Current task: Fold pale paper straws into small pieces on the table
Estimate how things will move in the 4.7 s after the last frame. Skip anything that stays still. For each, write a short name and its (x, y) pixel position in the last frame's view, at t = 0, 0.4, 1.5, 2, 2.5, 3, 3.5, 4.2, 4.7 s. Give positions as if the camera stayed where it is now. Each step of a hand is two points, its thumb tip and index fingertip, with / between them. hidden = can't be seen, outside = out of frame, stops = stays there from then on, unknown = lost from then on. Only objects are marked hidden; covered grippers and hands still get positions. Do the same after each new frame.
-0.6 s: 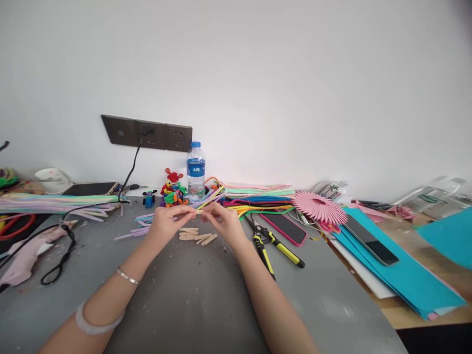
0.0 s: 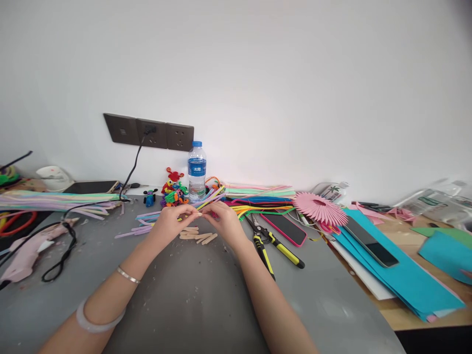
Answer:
short pale craft piece: (201, 213) (208, 205) (201, 211) (201, 210) (200, 212) (197, 210) hidden hidden hidden
short pale craft piece: hidden (193, 230) (195, 211) (197, 210) (197, 212) (194, 210) (193, 228) (191, 228) hidden
bunch of short pale craft pieces: (197, 236) (197, 236) (197, 236) (197, 236) (197, 236) (197, 236) (194, 238) (193, 236) (203, 228)
left hand: (199, 215)/(200, 216) (196, 230)/(192, 233) (198, 208)/(197, 209) (200, 210)/(197, 207) (202, 213)/(205, 214) (200, 210)/(201, 214) (200, 228)/(193, 235) (187, 239)/(192, 227) (199, 235)/(203, 225)
right hand: (203, 214)/(202, 216) (209, 207)/(211, 211) (200, 213)/(201, 217) (200, 213)/(200, 217) (199, 215)/(201, 221) (201, 210)/(201, 217) (204, 241)/(202, 236) (211, 243)/(212, 240) (208, 219)/(211, 222)

